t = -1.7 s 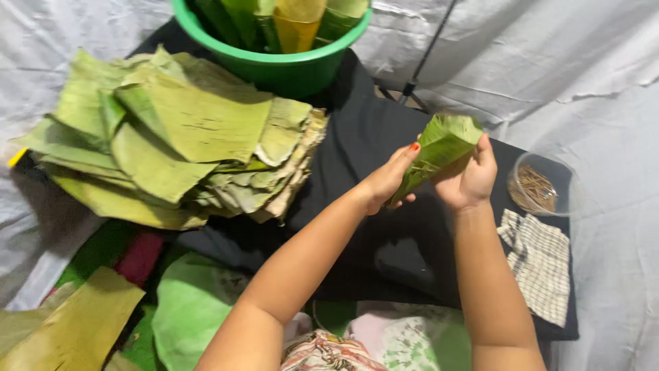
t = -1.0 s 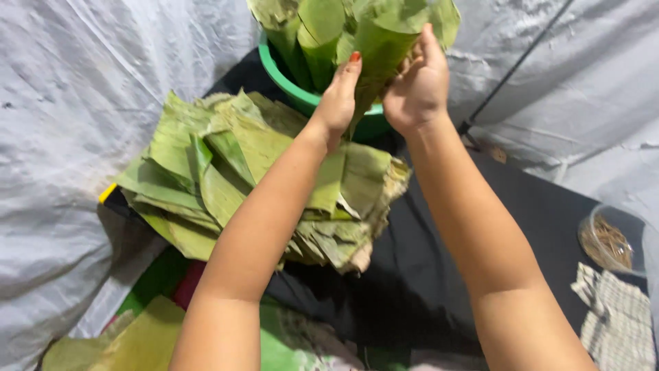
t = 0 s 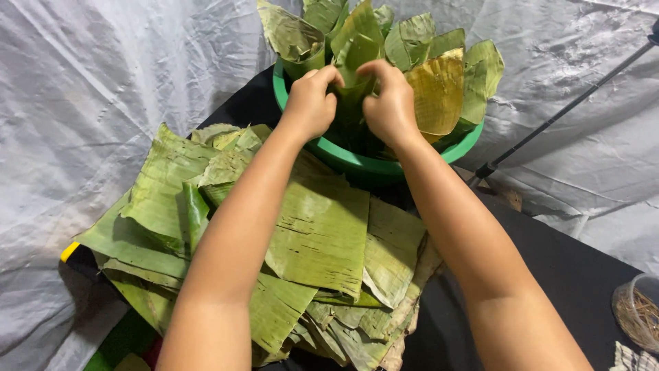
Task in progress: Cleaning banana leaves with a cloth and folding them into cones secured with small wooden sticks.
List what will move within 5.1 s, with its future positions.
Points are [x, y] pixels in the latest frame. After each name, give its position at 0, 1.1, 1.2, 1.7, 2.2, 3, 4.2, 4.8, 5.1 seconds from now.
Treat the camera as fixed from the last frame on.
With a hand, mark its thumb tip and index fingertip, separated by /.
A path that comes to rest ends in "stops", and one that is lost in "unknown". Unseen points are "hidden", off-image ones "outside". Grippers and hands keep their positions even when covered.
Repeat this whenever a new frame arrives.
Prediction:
green banana leaf cone: [355, 60] [355, 139] stops
short green banana leaf cone: hidden [398, 132] [398, 136] [390, 147] stops
rectangular banana leaf with dark slits: [317, 229] [317, 229] [317, 229] [317, 229] [317, 229] [317, 224] [350, 242] [477, 282] [517, 312]
left hand: [327, 98]/[338, 86] [363, 131]/[391, 111] [361, 139]/[393, 122] [351, 117]/[381, 85] [253, 124]/[248, 98] [275, 218]/[230, 187] [263, 242]/[251, 198] [398, 293]/[412, 255] [443, 312]/[453, 279]
right hand: [376, 103]/[362, 73] [406, 146]/[404, 150] [406, 153]/[403, 154] [444, 131]/[435, 104] [434, 146]/[431, 114] [349, 265]/[335, 248] [441, 299]/[432, 284] [534, 357]/[535, 336] outside

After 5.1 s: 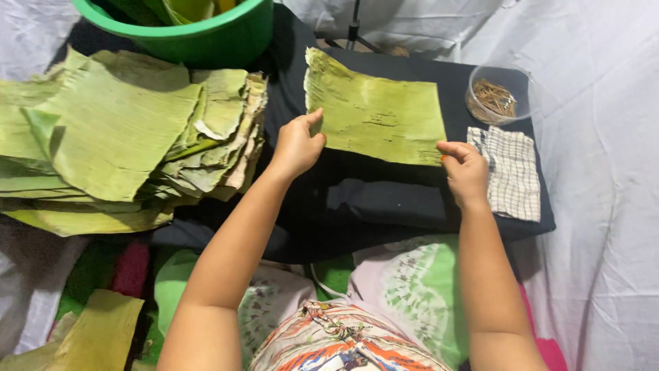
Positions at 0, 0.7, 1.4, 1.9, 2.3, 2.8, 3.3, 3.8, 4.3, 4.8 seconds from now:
rectangular banana leaf with dark slits: [375, 113] [403, 137] [402, 135] [399, 136] [400, 133] [399, 137] [397, 134] [394, 138] [401, 139] [387, 137]
white checkered cloth: [509, 171] [503, 163] [509, 157] [407, 148] [412, 149] [452, 149] [414, 153] [446, 139] [470, 112] [440, 149]
left hand: [321, 139]/[322, 111] [348, 153]/[350, 146] [349, 161]/[350, 150] stops
right hand: [444, 163]/[438, 146] [488, 171]/[487, 157] [517, 164]/[520, 156] [394, 146]/[397, 124] [381, 151]/[377, 133] [433, 141]/[428, 129] [376, 148]/[379, 127] [417, 121]/[419, 108] [481, 93]/[481, 96] [388, 142]/[386, 119]

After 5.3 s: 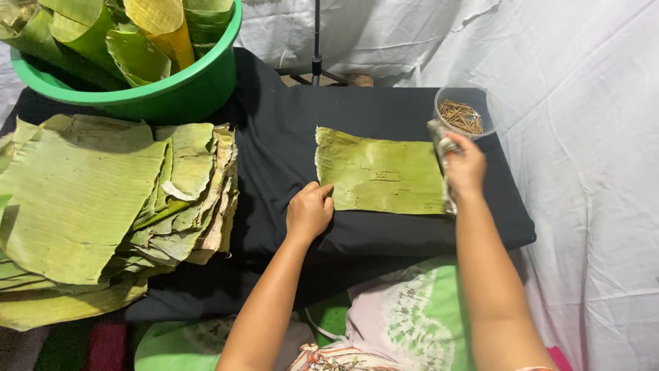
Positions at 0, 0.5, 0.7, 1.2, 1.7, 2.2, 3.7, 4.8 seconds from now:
white checkered cloth: [445, 163] [440, 156] [375, 187] [388, 174] [437, 166] [460, 137] [374, 179] [358, 140]
left hand: [325, 201]/[331, 188] [324, 200]/[329, 189] [324, 200]/[329, 188] [325, 201]/[330, 188] [325, 202]/[331, 190] [324, 202]/[330, 192] [389, 203]/[388, 186] [369, 152]/[373, 134]
right hand: [447, 156]/[444, 134] [441, 142]/[448, 113] [384, 165]/[382, 155] [365, 165]/[385, 141] [448, 149]/[447, 152] [477, 111]/[483, 106] [437, 183]/[435, 174] [439, 186]/[433, 179]

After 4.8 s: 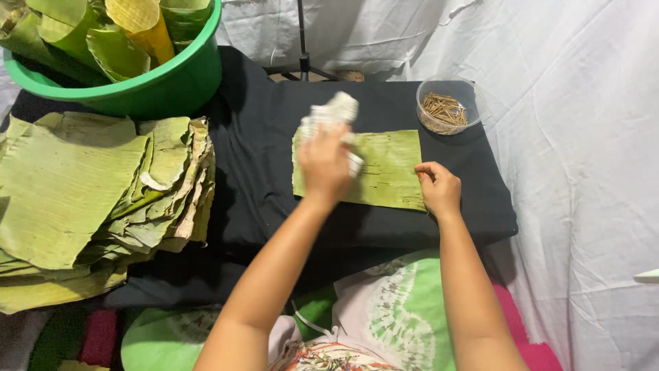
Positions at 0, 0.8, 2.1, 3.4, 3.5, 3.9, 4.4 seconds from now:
white checkered cloth: [332, 132] [294, 147] [286, 152] [242, 158] stops
left hand: [345, 144]/[349, 125] [311, 153]/[304, 146] [301, 167]/[299, 158] [296, 187]/[303, 184] [296, 187]/[301, 180] [293, 176]/[297, 171] [288, 138]/[293, 134]
right hand: [421, 177]/[415, 171] [420, 179]/[412, 173] [427, 176]/[421, 170] [438, 204]/[424, 194] [432, 205]/[421, 195] [436, 188]/[427, 185] [452, 137]/[455, 132]

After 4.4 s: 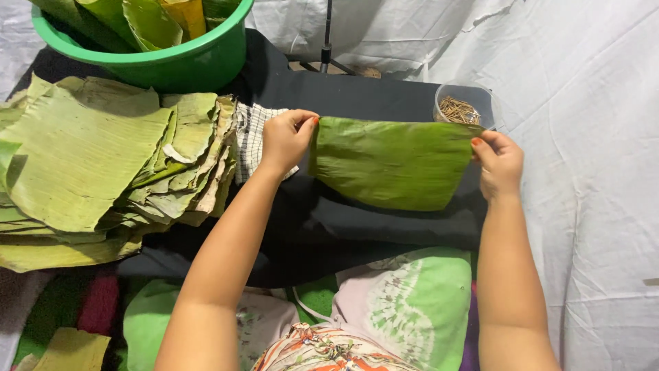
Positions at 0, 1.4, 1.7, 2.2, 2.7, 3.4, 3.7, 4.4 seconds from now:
rectangular banana leaf with dark slits: [391, 162] [374, 154] [375, 156] [377, 159] [382, 161] [380, 156] stops
white checkered cloth: [257, 140] [257, 140] [263, 132] [286, 120] [366, 153] [317, 126] [378, 144] [339, 130]
left hand: [313, 124]/[318, 120] [316, 123]/[315, 115] [288, 165]/[280, 136] [282, 135]/[279, 129] [393, 196]/[392, 167] [332, 138]/[328, 131] [400, 173]/[395, 152] [368, 157]/[360, 136]
right hand: [473, 139]/[477, 134] [430, 163]/[430, 153] [432, 163]/[429, 155] [437, 167]/[432, 158] [426, 170]/[427, 157] [430, 168]/[424, 163] [435, 168]/[424, 163] [436, 168]/[422, 164]

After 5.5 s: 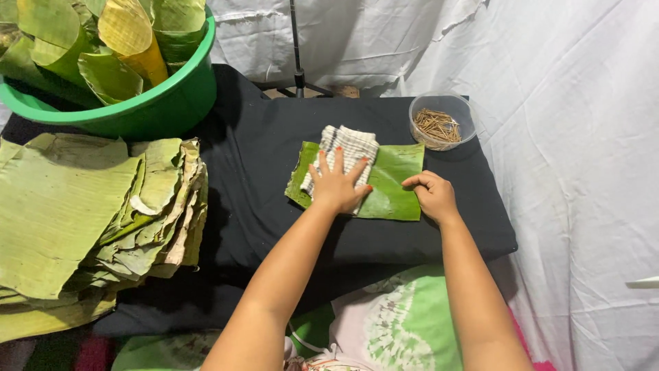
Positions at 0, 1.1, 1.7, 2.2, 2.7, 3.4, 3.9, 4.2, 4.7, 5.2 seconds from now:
rectangular banana leaf with dark slits: [369, 181] [360, 184] [355, 186] [347, 184] [353, 183] [347, 182] [344, 181] [355, 180] [346, 183] [355, 182]
white checkered cloth: [342, 163] [355, 192] [355, 183] [391, 176] [396, 158] [375, 165] [365, 158] [332, 176] [392, 166] [335, 184]
left hand: [373, 185]/[365, 163] [316, 191]/[311, 171] [303, 196]/[301, 179] stops
right hand: [419, 190]/[404, 186] [416, 189]/[405, 183] [327, 195]/[341, 170] [371, 194]/[371, 173] [405, 176]/[387, 156] [369, 176]/[366, 155] [371, 170]/[361, 151] [318, 192]/[320, 169] [384, 177]/[385, 159] [329, 197]/[326, 178]

